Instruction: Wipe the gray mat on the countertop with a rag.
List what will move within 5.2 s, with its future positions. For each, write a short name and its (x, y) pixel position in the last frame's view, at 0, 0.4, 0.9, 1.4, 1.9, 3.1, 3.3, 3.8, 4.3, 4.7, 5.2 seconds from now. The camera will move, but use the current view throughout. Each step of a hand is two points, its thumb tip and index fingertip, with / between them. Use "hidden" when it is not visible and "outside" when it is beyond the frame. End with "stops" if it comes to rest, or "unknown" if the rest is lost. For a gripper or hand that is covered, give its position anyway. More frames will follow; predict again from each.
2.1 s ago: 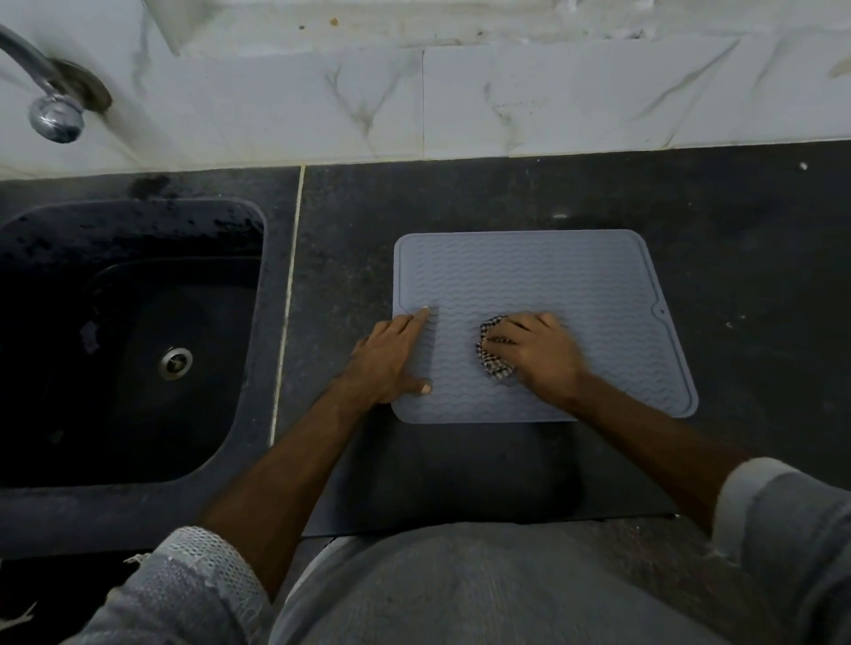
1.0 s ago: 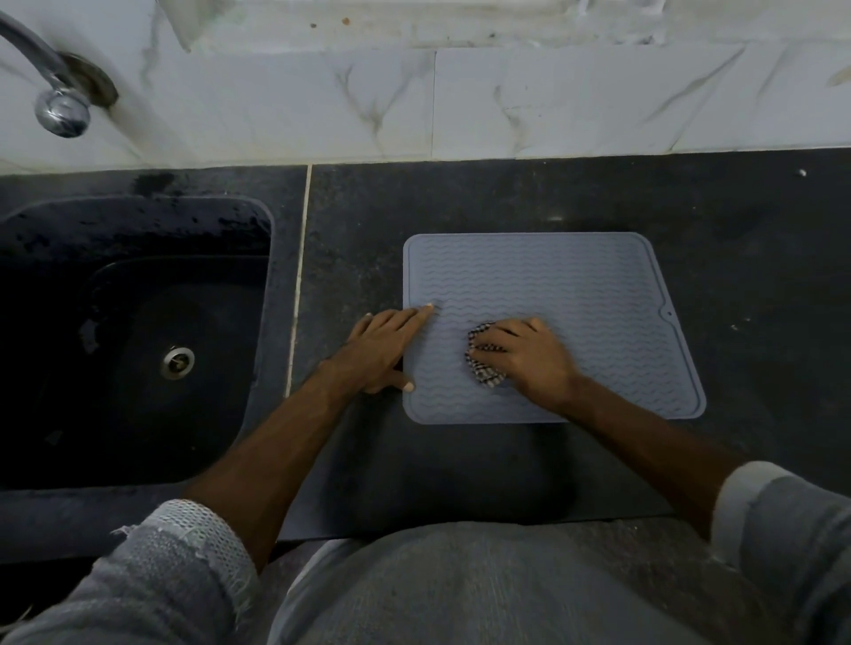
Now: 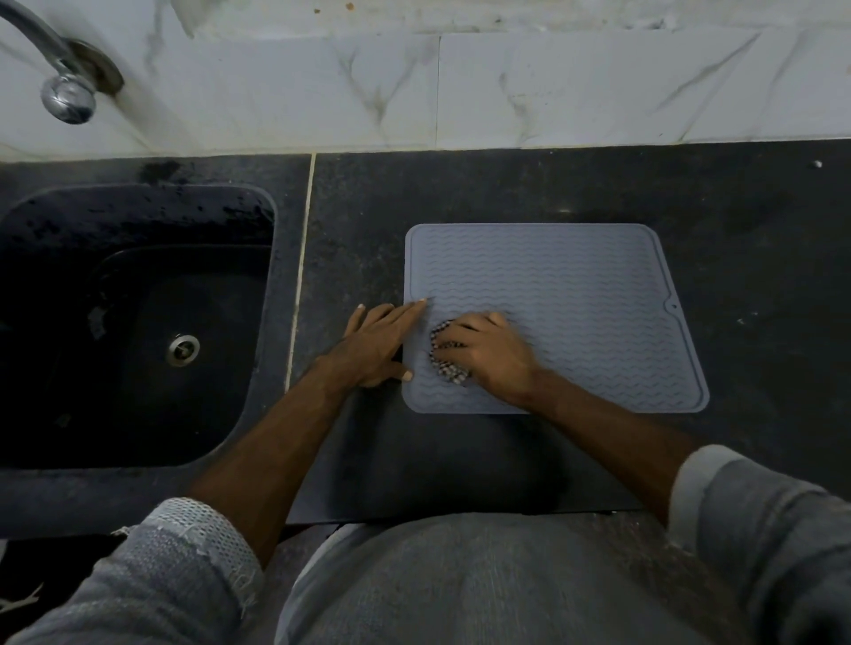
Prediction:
black-and-white checkered rag: (449, 352) (483, 354) (482, 371) (453, 382) (442, 391) (488, 360) (481, 358) (473, 360) (485, 356) (510, 347) (526, 354)
left hand: (415, 374)/(422, 295) (414, 374)/(421, 315) (420, 404)/(415, 318) (421, 406)/(416, 318) (422, 406)/(417, 319) (460, 406)/(462, 313) stops
right hand: (464, 370)/(438, 355) (499, 374)/(472, 356) (497, 393)/(471, 374) (463, 397)/(438, 383) (458, 406)/(430, 394) (499, 368)/(478, 346) (496, 367)/(470, 350) (479, 363)/(456, 349) (490, 361)/(471, 347) (514, 352)/(495, 334) (533, 360)/(515, 340)

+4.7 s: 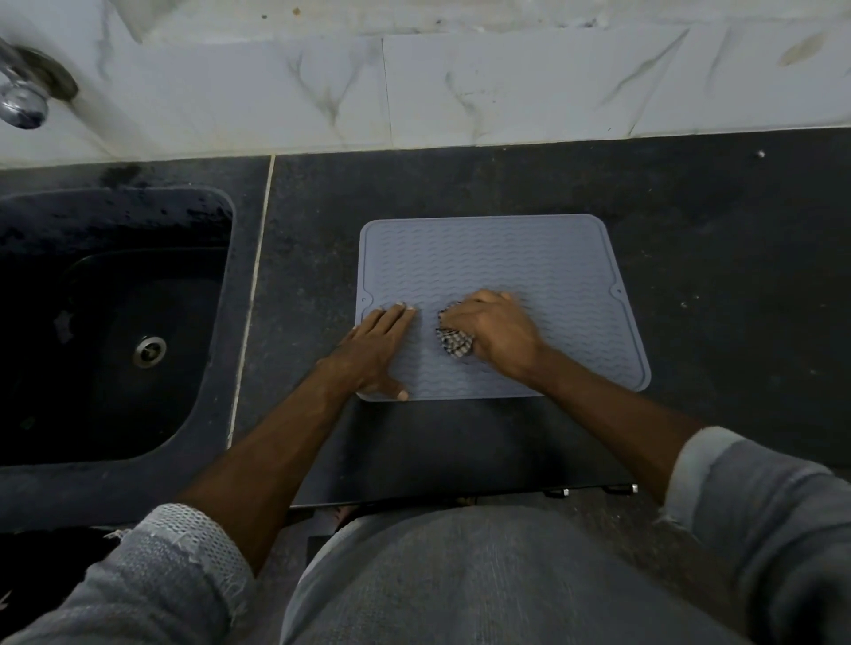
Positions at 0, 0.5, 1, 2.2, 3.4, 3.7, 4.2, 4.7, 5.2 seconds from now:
black-and-white checkered rag: (456, 334) (473, 341) (493, 362) (499, 347) (482, 366) (519, 363) (528, 366) (532, 371) (503, 344)
left hand: (406, 396)/(408, 303) (406, 396)/(408, 303) (404, 394)/(411, 307) (404, 393)/(411, 307) (462, 392)/(462, 307) (462, 392)/(462, 307) (461, 392)/(461, 308) (461, 391)/(461, 307) (491, 391)/(491, 298)
right hand: (459, 339)/(442, 322) (480, 347)/(462, 328) (517, 384)/(485, 360) (518, 359)/(489, 336) (493, 381)/(474, 360) (537, 381)/(511, 358) (545, 383)/(517, 365) (553, 390)/(521, 369) (513, 358)/(495, 329)

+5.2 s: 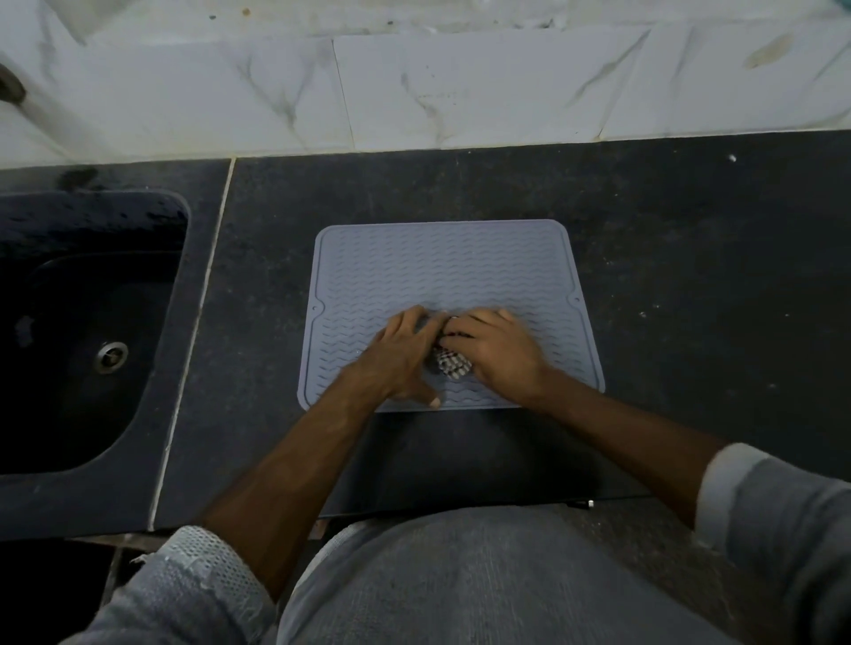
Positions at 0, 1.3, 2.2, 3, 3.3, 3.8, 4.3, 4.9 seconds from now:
black-and-white checkered rag: (452, 355) (444, 380) (485, 383) (522, 383) (479, 359) (501, 345) (530, 344) (515, 362)
left hand: (439, 403)/(442, 307) (433, 401)/(434, 313) (435, 402)/(434, 313) (454, 396)/(444, 316) (485, 402)/(470, 313) stops
right hand: (462, 369)/(444, 339) (450, 391)/(433, 374) (502, 398)/(477, 379) (543, 395)/(511, 371) (484, 361)/(466, 336) (504, 357)/(492, 330) (539, 354)/(523, 332) (520, 384)/(507, 353)

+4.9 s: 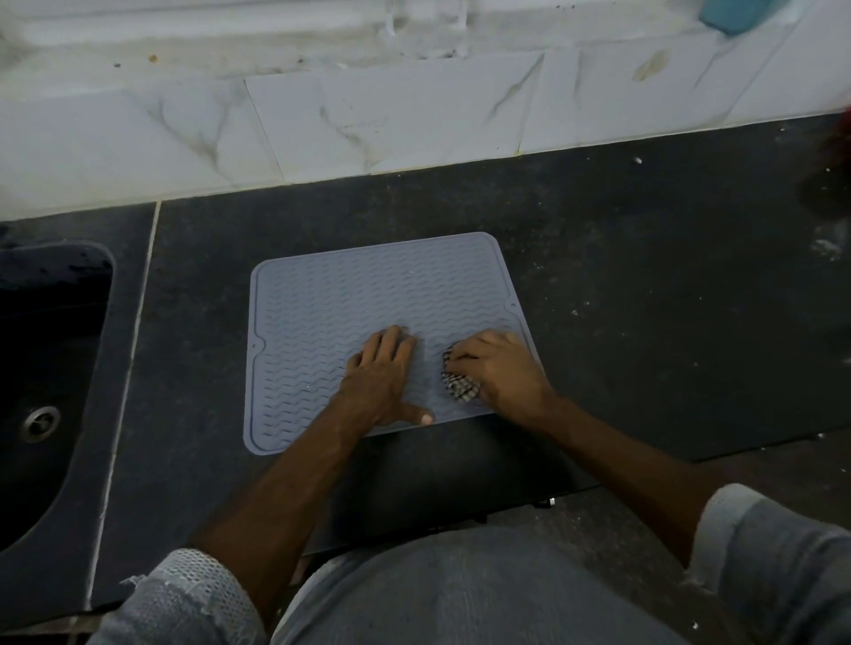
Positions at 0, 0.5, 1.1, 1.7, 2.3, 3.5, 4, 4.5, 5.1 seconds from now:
black-and-white checkered rag: (460, 374) (475, 386) (463, 388) (512, 371) (476, 254) (493, 302) (487, 293) (501, 332) (504, 346)
left hand: (431, 418)/(409, 331) (431, 419)/(409, 332) (432, 419)/(410, 332) (434, 407)/(412, 331) (454, 334)/(449, 250) (453, 332)/(451, 251) (471, 363)/(466, 287) stops
right hand: (467, 394)/(451, 366) (490, 402)/(467, 381) (483, 406)/(455, 385) (530, 385)/(504, 362) (490, 257)/(474, 240) (502, 309)/(492, 290) (487, 297)/(483, 284) (501, 343)/(498, 317) (509, 360)/(500, 328)

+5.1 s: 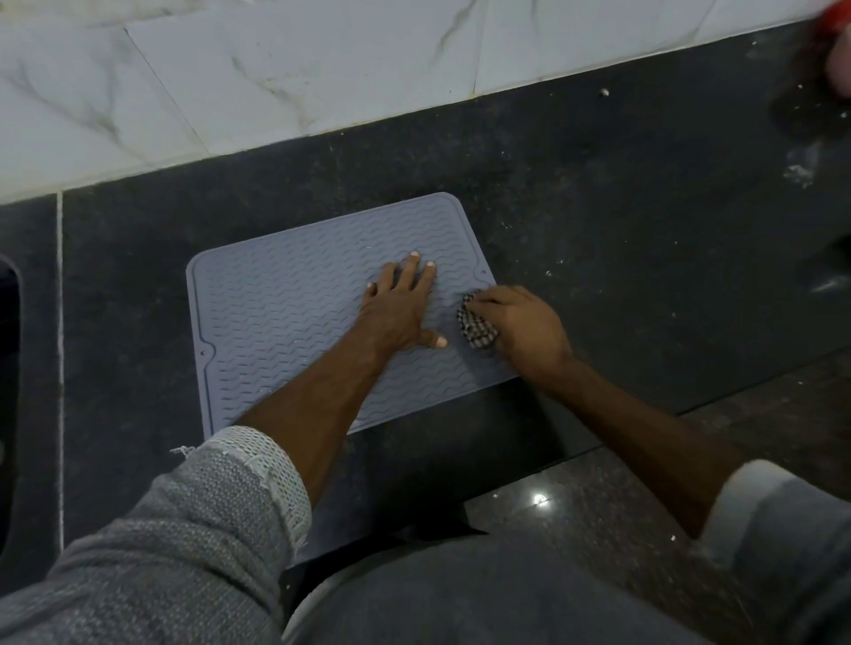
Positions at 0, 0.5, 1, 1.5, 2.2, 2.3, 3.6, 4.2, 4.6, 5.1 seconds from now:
black-and-white checkered rag: (477, 321) (483, 350) (484, 352) (350, 319) (192, 280) (195, 286) (216, 357) (218, 380) (209, 398) (214, 425)
left hand: (447, 344)/(429, 260) (446, 343)/(429, 260) (430, 340)/(411, 269) (232, 350)/(194, 283) (214, 367)/(147, 267) (213, 365)/(143, 265) (213, 364)/(168, 272) (202, 358)/(206, 301) (206, 363)/(204, 302) (206, 364)/(204, 303)
right hand: (484, 335)/(472, 301) (498, 367)/(482, 335) (497, 364)/(478, 331) (362, 327)/(345, 300) (205, 285)/(200, 274) (210, 293)/(199, 278) (224, 361)/(202, 338) (220, 387)/(205, 355) (207, 399)/(198, 379) (221, 436)/(201, 411)

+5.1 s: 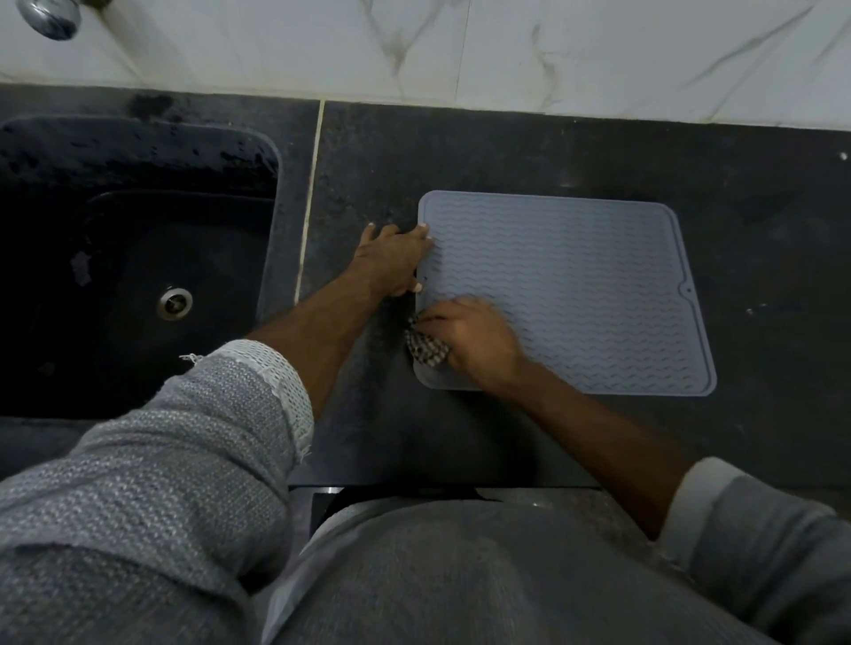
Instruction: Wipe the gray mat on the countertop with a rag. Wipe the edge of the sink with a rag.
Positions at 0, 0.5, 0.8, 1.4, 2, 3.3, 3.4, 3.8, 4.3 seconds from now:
black-and-white checkered rag: (427, 342) (444, 374) (444, 371) (442, 296) (268, 218) outside outside outside outside
left hand: (418, 287)/(429, 235) (416, 285)/(429, 236) (417, 284)/(429, 235) (372, 283)/(337, 219) (202, 273)/(122, 215) outside outside outside outside
right hand: (432, 353)/(417, 326) (453, 386)/(426, 369) (453, 382)/(426, 362) (461, 298)/(434, 272) (309, 211)/(262, 191) outside outside outside outside

